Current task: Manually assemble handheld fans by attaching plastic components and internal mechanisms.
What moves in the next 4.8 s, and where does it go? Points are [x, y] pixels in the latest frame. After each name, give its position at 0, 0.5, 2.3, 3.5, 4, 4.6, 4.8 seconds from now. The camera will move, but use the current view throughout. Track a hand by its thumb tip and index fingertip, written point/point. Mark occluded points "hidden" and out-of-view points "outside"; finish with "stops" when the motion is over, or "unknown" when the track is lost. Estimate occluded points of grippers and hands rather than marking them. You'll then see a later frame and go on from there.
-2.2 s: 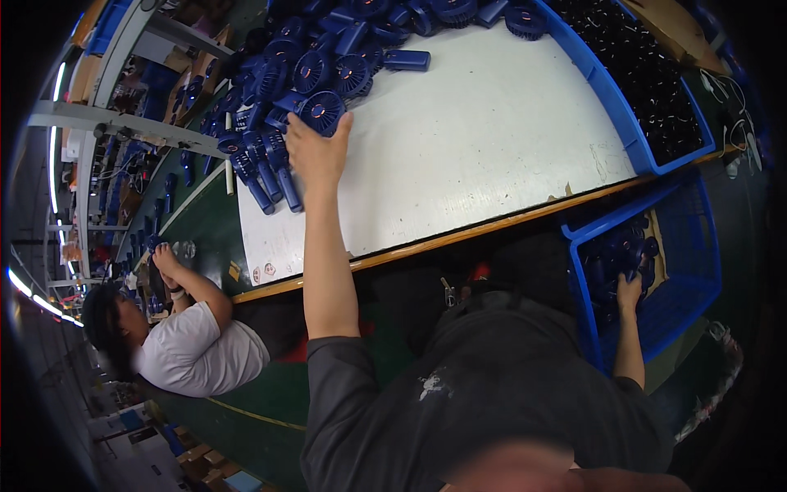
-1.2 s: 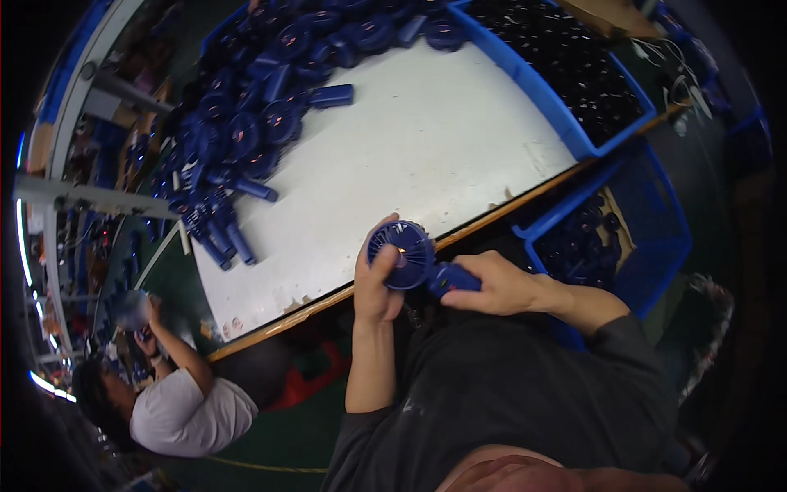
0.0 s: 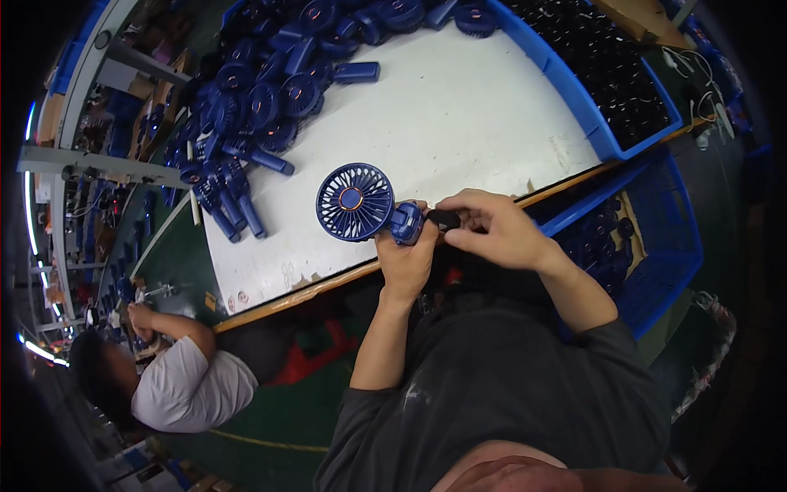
blue handheld fan: [374, 209] [408, 225] hidden hidden hidden hidden hidden
blue handheld fan: [256, 155] [256, 155] [425, 213] [392, 213] stops
black plastic clip: [443, 220] [410, 226] hidden hidden hidden hidden hidden
left hand: [434, 221]/[423, 206] [406, 228]/[441, 214] [397, 212]/[454, 192] [435, 238]/[432, 222] stops
right hand: [454, 226]/[444, 210] [430, 237]/[410, 211] [442, 266]/[448, 238] [570, 64]/[572, 53] [572, 68]/[568, 58] [577, 55]/[573, 47] [575, 57]/[571, 49]

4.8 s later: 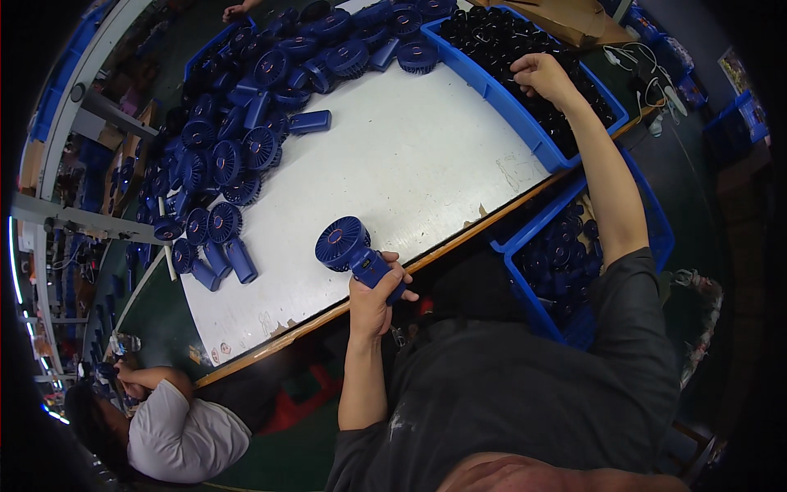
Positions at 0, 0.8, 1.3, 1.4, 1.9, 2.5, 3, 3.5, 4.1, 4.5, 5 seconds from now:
blue handheld fan: [358, 257] [364, 246] [356, 252] [360, 255] [376, 268] [368, 257] [562, 237] hidden hidden hidden hidden
blue handheld fan: [230, 237] [230, 237] [230, 237] [230, 237] [230, 237] [230, 237] [228, 239] [300, 246] [375, 253] [360, 260] [341, 252]
black plastic clip: hidden [515, 64] [409, 254] [408, 265] [380, 263] hidden hidden hidden hidden hidden hidden
left hand: [400, 270]/[395, 257] [408, 263]/[403, 248] [399, 260]/[395, 240] [398, 268]/[397, 247] [408, 283]/[414, 269] [386, 263]/[404, 243] [252, 251]/[218, 246] [334, 262]/[312, 252] [389, 276]/[413, 242] [408, 297]/[403, 278] [405, 253]/[389, 237]
right hand: [516, 78]/[512, 71] [517, 63]/[514, 50] [425, 256]/[399, 238] [424, 264]/[397, 249] [397, 264]/[383, 253] [401, 295]/[386, 252] [554, 253]/[563, 241] [500, 268]/[496, 251] [415, 289]/[415, 264] [519, 67]/[509, 59] [422, 224]/[413, 211]

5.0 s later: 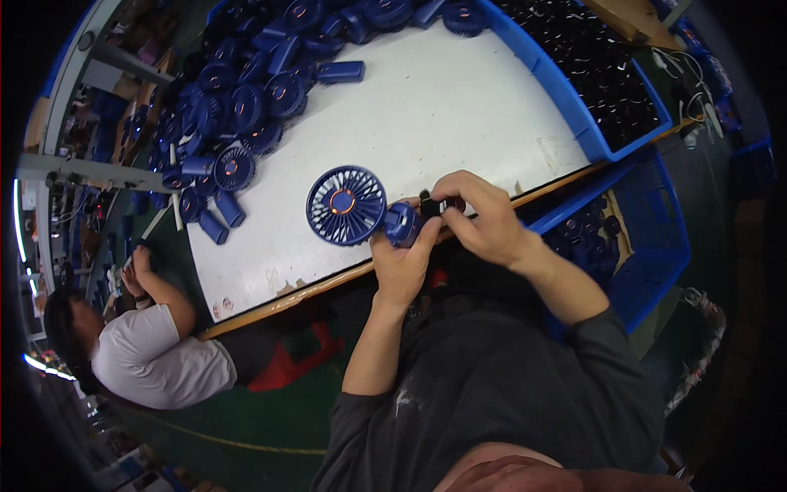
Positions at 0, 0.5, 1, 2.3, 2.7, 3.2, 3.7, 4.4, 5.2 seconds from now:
blue handheld fan: [365, 213] [360, 201] [376, 226] [574, 232] hidden hidden hidden hidden hidden
blue handheld fan: [221, 167] [221, 167] [221, 167] [218, 169] [247, 188] [382, 280] [348, 274] [328, 245] [396, 221]
black plastic clip: [433, 207] [422, 180] [382, 216] hidden hidden hidden hidden hidden hidden
black plastic clip: hidden hidden hidden [408, 190] [408, 190] [408, 190] [408, 190] [385, 241] hidden
left hand: [434, 221]/[418, 202] [418, 205]/[404, 190] [388, 232]/[423, 220] [248, 162]/[202, 170] [276, 195]/[232, 187] [376, 268]/[363, 224] [326, 295]/[374, 231] [385, 249]/[376, 228] [426, 246]/[408, 209]
right hand: [458, 193]/[450, 178] [436, 187]/[432, 177] [408, 222]/[385, 203] [570, 246]/[574, 237] [500, 245]/[496, 221] [436, 280]/[433, 255] [397, 316]/[386, 286] [407, 255]/[394, 240] [416, 269]/[410, 231]

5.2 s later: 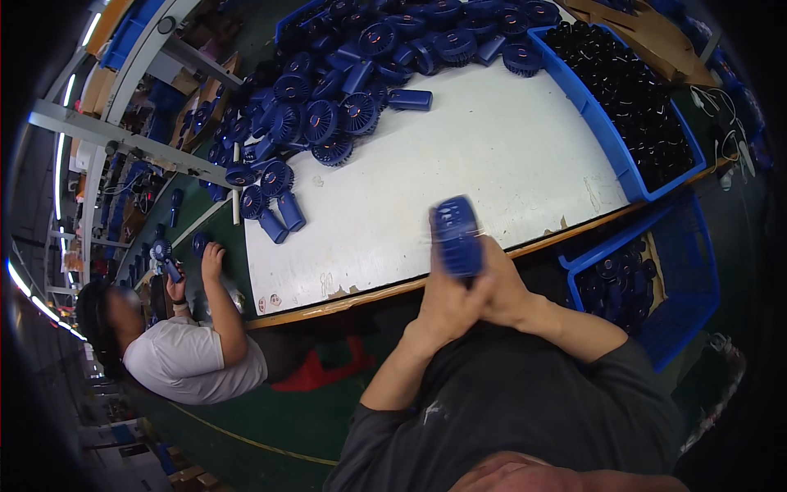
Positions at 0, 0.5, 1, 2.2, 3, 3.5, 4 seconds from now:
blue handheld fan: [456, 240] [636, 285] hidden hidden hidden hidden hidden
blue handheld fan: [282, 191] [283, 180] [431, 242] [435, 228] [437, 246] [620, 255] hidden
blue handheld fan: [262, 213] [262, 213] [262, 213] [262, 213] [262, 213] [262, 213] [321, 231]
left hand: [477, 268]/[464, 232] [298, 189]/[261, 189] [421, 251]/[410, 225] [477, 242]/[473, 222] [435, 243]/[464, 234] [289, 198]/[252, 201] [347, 238]/[337, 231]
right hand: [465, 288]/[464, 252] [626, 297]/[641, 290] [509, 293]/[512, 260] [503, 234]/[491, 208] [460, 282]/[446, 240] [596, 282]/[606, 266] [551, 281]/[553, 262]

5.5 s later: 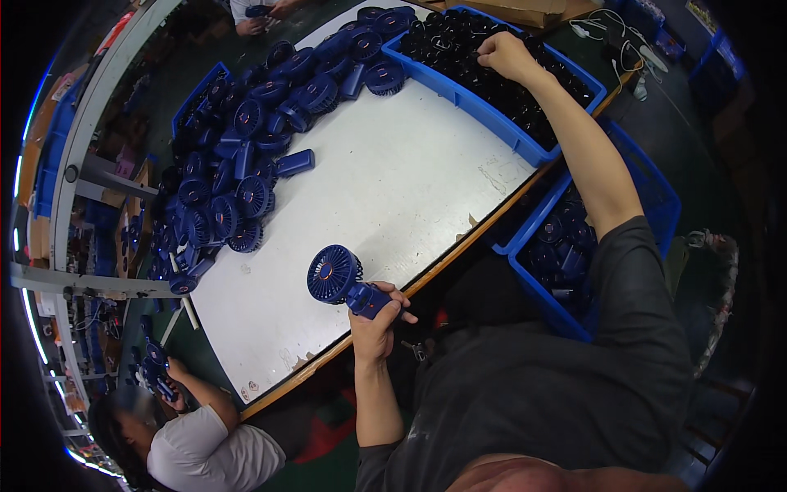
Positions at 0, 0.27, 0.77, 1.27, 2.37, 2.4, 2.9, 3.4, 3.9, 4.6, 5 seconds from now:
blue handheld fan: [347, 284] [347, 279] [347, 297] [355, 305] [574, 244] [573, 244] [566, 232] hidden hidden hidden hidden
blue handheld fan: hidden hidden hidden hidden hidden hidden [231, 284] [229, 273] [247, 285] [370, 272] [344, 295]
black plastic clip: hidden [416, 168] [398, 294] [362, 296] hidden hidden hidden hidden hidden hidden hidden
left hand: [397, 302]/[389, 287] [392, 281]/[385, 265] [392, 297]/[384, 280] [357, 308]/[396, 284] [304, 300]/[275, 284] [303, 303]/[274, 288] [259, 316]/[232, 312] [245, 281]/[219, 280] [263, 293]/[247, 290] [383, 305]/[401, 259] [393, 324]/[378, 295]
right hand: [481, 61]/[482, 55] [426, 177]/[423, 169] [412, 300]/[378, 283] [378, 303]/[359, 286] [573, 258]/[585, 245] [572, 257]/[584, 244] [570, 246]/[577, 230] [506, 254]/[502, 241] [427, 305]/[415, 289] [407, 276]/[411, 253] [476, 71]/[474, 67]

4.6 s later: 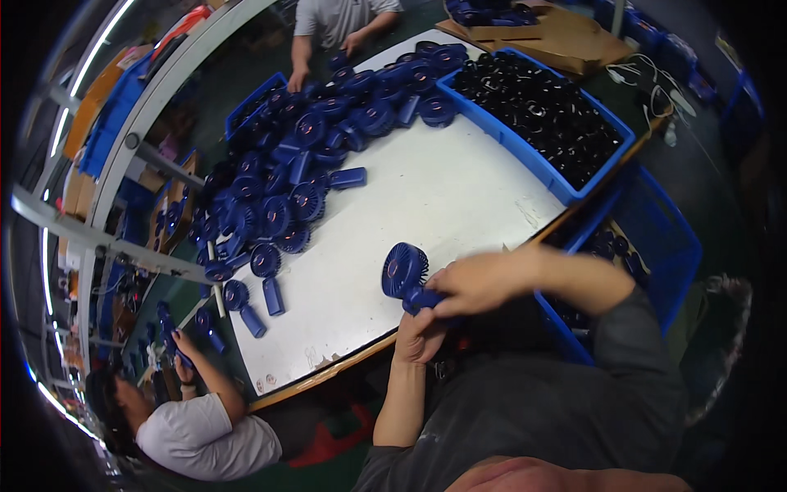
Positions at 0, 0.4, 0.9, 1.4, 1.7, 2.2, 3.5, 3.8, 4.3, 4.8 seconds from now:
blue handheld fan: [411, 282] [384, 299] [372, 306] [372, 297] [367, 303] [388, 298] [593, 279] hidden hidden hidden
blue handheld fan: [268, 274] [268, 274] [268, 274] [268, 274] [268, 274] [268, 274] [261, 271] [294, 312] [399, 308] [361, 309]
black plastic clip: hidden hidden hidden [443, 208] [419, 305] [414, 302] hidden hidden hidden hidden
left hand: [419, 311]/[439, 275] [424, 332]/[414, 304] [422, 319]/[411, 300] [422, 301]/[412, 291] [415, 305]/[406, 297] [430, 309]/[426, 300] [281, 279]/[252, 277] [332, 305]/[320, 295] [399, 296]/[434, 275] [431, 328]/[423, 304]
right hand: [443, 291]/[448, 271] [521, 112]/[520, 108] [519, 124]/[521, 118] [463, 201]/[452, 194] [429, 307]/[427, 301] [425, 305]/[417, 295] [595, 296]/[604, 282] [545, 297]/[546, 279] [435, 339]/[433, 317] [518, 138]/[512, 120]

